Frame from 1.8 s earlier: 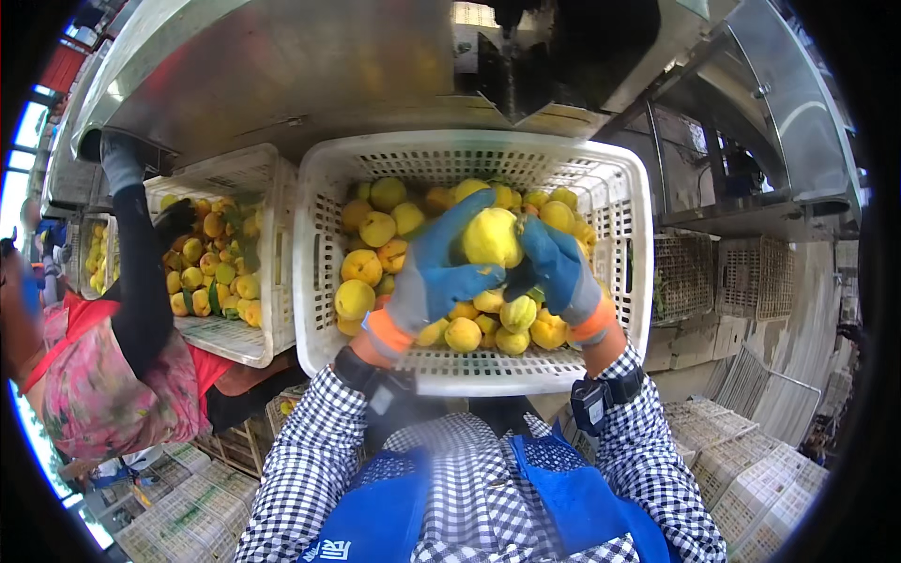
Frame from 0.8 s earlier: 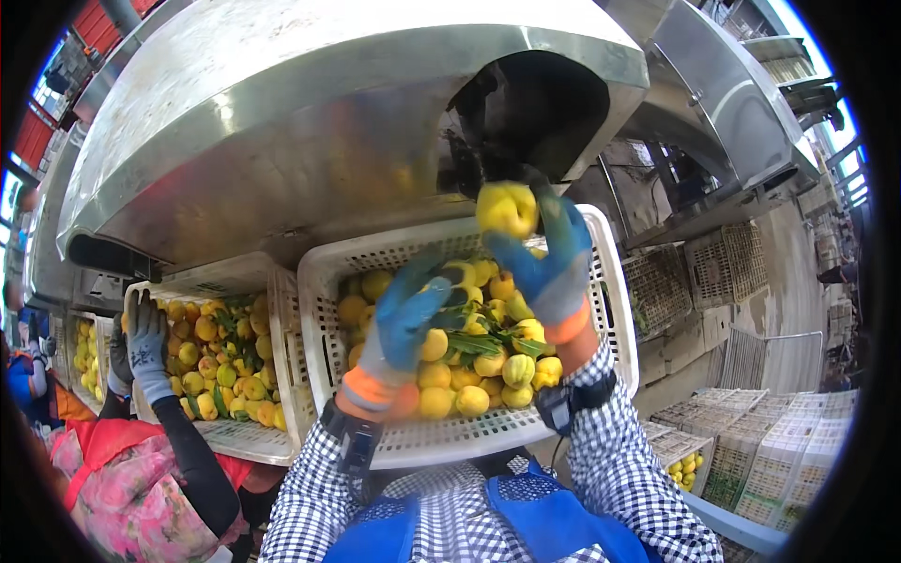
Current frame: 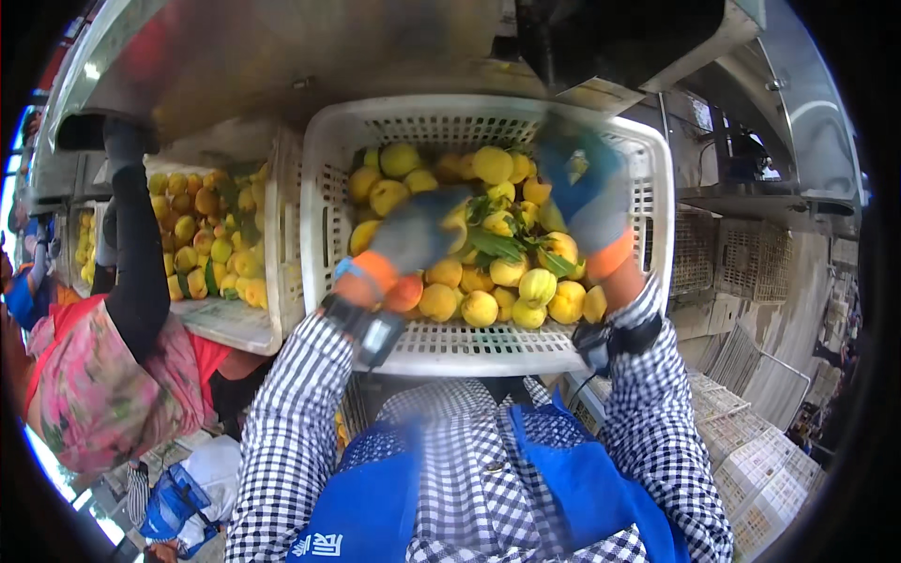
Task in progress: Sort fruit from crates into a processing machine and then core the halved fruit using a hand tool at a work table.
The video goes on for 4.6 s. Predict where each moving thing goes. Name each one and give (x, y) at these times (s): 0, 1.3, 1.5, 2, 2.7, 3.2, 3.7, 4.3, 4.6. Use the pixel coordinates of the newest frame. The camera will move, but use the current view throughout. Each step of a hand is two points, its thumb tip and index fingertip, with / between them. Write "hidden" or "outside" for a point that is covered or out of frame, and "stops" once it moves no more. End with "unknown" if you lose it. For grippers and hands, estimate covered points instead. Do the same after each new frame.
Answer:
yellow peach: hidden (541, 242) (558, 257) (505, 222) (570, 118) (562, 22) hidden hidden hidden
yellow-orange peach: hidden hidden hidden (325, 229) (421, 253) (377, 269) (430, 218) (489, 210) (557, 120)
left hand: (459, 228)/(467, 194) (408, 234)/(412, 222) (423, 242)/(424, 228) (324, 232)/(348, 186) (431, 244)/(444, 200) (376, 245)/(386, 225) (388, 219)/(417, 186) (462, 226)/(459, 172) (439, 213)/(444, 173)
right hand: (552, 154)/(552, 139) (552, 274)/(538, 201) (573, 277)/(549, 220) (510, 275)/(500, 183) (531, 157)/(595, 100) (550, 41)/(585, 29) (438, 267)/(455, 195) (477, 249)/(517, 169) (524, 154)/(581, 106)

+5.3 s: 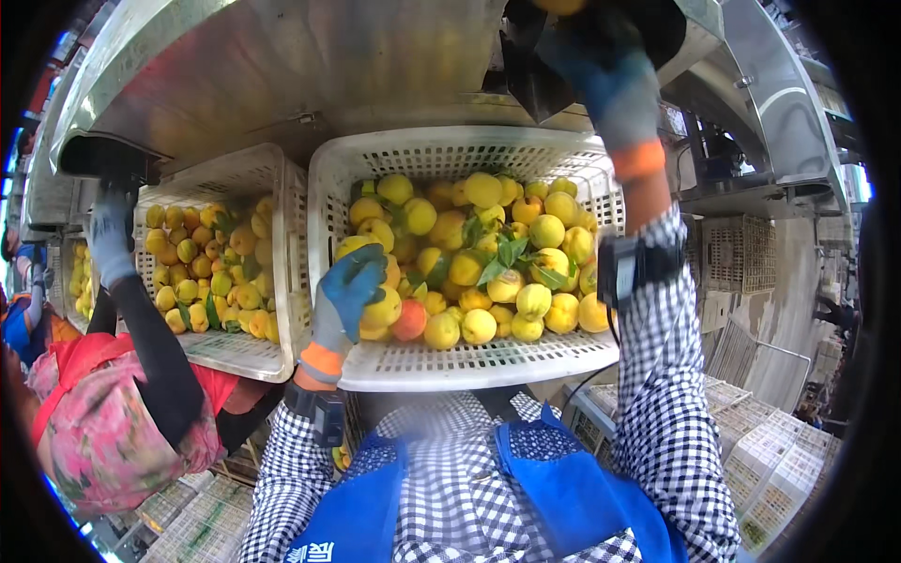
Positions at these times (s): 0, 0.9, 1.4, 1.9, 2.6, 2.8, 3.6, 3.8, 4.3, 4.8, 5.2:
yellow peach: hidden hidden (448, 271) (453, 281) (546, 83) (555, 61) hidden hidden hidden hidden hidden
red-blushed peach: (408, 320) (429, 332) (443, 340) (420, 358) (419, 322) (414, 320) (466, 257) (470, 251) (541, 146) (564, 13) hidden
left hand: (373, 271)/(377, 255) (434, 330)/(431, 310) (449, 285)/(442, 272) (413, 305)/(425, 279) (421, 287)/(433, 269) (410, 281)/(422, 269) (471, 282)/(446, 226) (486, 280)/(449, 214) (498, 237)/(461, 169) (372, 280)/(376, 265) (446, 324)/(440, 291)
right hand: (554, 61)/(587, 40) (499, 279)/(478, 233) (473, 267)/(449, 254) (464, 324)/(438, 247) (521, 92)/(567, 70) (524, 65)/(565, 55) (468, 300)/(477, 225) (471, 287)/(486, 208) (526, 175)/(560, 138) (561, 58)/(573, 47) (461, 243)/(460, 231)

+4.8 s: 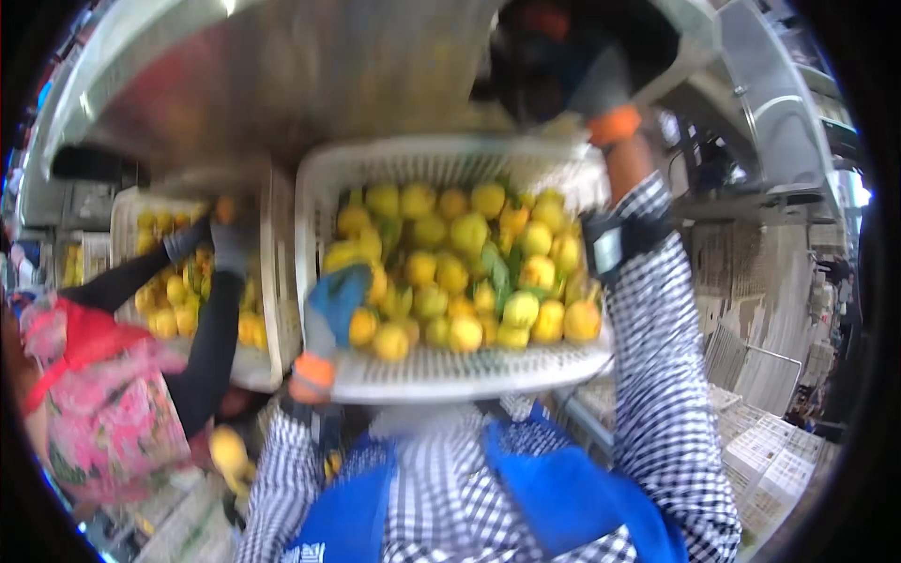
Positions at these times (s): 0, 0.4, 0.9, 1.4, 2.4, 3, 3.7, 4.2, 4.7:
yellow peach: hidden hidden hidden (399, 322) (391, 453) (358, 471) (403, 528) outside outside
left hand: (355, 283)/(360, 269) (430, 327)/(424, 294) (373, 343)/(375, 325) (407, 330)/(386, 285) (377, 454)/(379, 430) (354, 468)/(344, 460) (397, 532)/(398, 527) outside outside
right hand: (541, 64)/(554, 53) (444, 247)/(443, 235) (430, 289)/(425, 273) (462, 293)/(448, 257) (261, 246)/(249, 228) (318, 221)/(328, 210) (312, 197)/(306, 185) (343, 389)/(343, 385) (282, 367)/(276, 362)

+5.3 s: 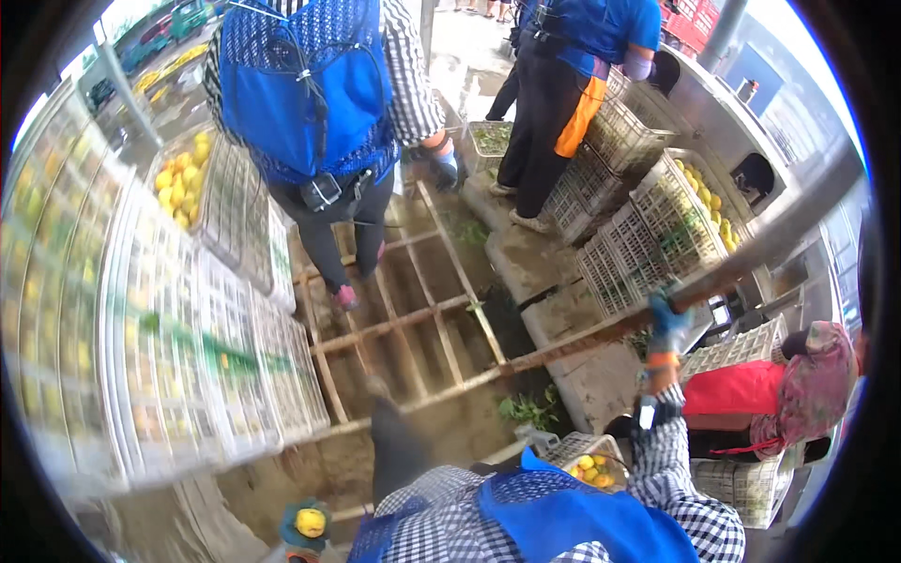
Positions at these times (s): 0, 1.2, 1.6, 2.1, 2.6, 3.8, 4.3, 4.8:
yellow peach: (310, 522) (307, 199) (301, 158) (357, 119) (367, 112) hidden hidden (412, 156)
left hand: (303, 511)/(305, 501) (309, 189)/(317, 196) (309, 151)/(313, 159) (358, 114)/(365, 121) (375, 105)/(374, 116) (442, 148)/(448, 154) (445, 144)/(452, 148) (430, 157)/(443, 154)
right hand: (652, 295)/(670, 286) (504, 146)/(522, 145) (464, 44)/(491, 46) (442, 72)/(472, 75) (456, 76)/(491, 89) (422, 59)/(442, 65) (399, 62)/(421, 68) (425, 81)/(445, 76)

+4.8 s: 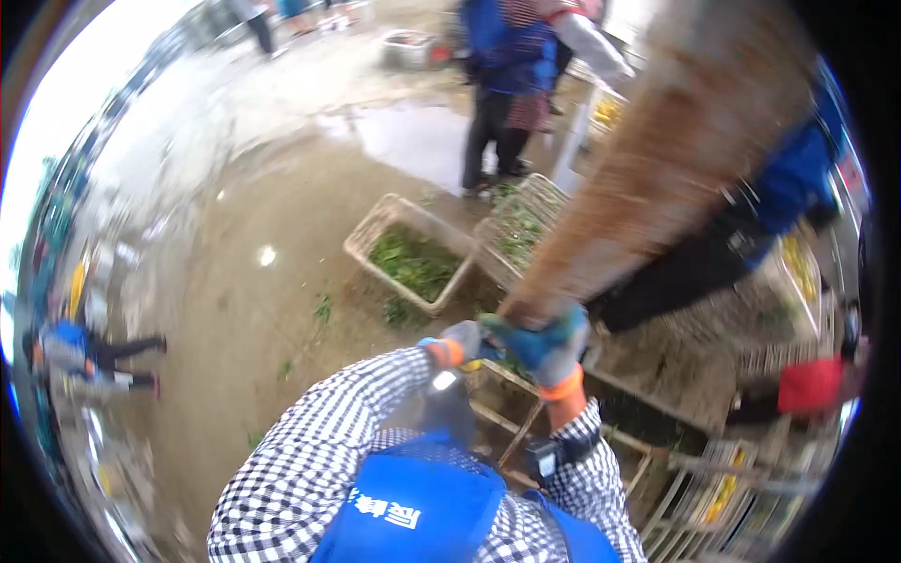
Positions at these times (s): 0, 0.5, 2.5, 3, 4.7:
yellow peach: (472, 363) (356, 363) (468, 183) (395, 215) (632, 162)
left hand: (498, 352)/(504, 330) (362, 365)/(376, 358) (335, 150)/(340, 150) (483, 159)/(495, 164) (447, 145)/(445, 153)
right hand: (491, 323)/(522, 292) (654, 389)/(666, 345) (475, 175)/(482, 182) (394, 208)/(404, 212) (620, 168)/(627, 171)

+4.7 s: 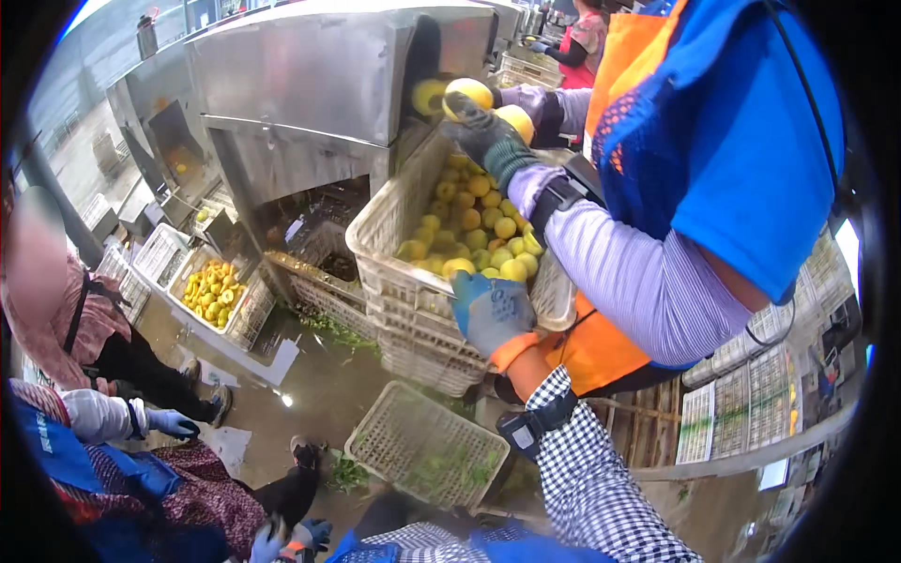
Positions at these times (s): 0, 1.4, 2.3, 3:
white crate of peach halves: (215, 296) (215, 296) (228, 293) (233, 306)
left hand: (326, 516)/(333, 515) (194, 349)/(193, 353) (202, 292)/(191, 281) (208, 298)/(201, 285)
right hand: (472, 293)/(474, 284) (330, 359)/(325, 354) (276, 335)/(276, 334) (287, 374)/(285, 368)

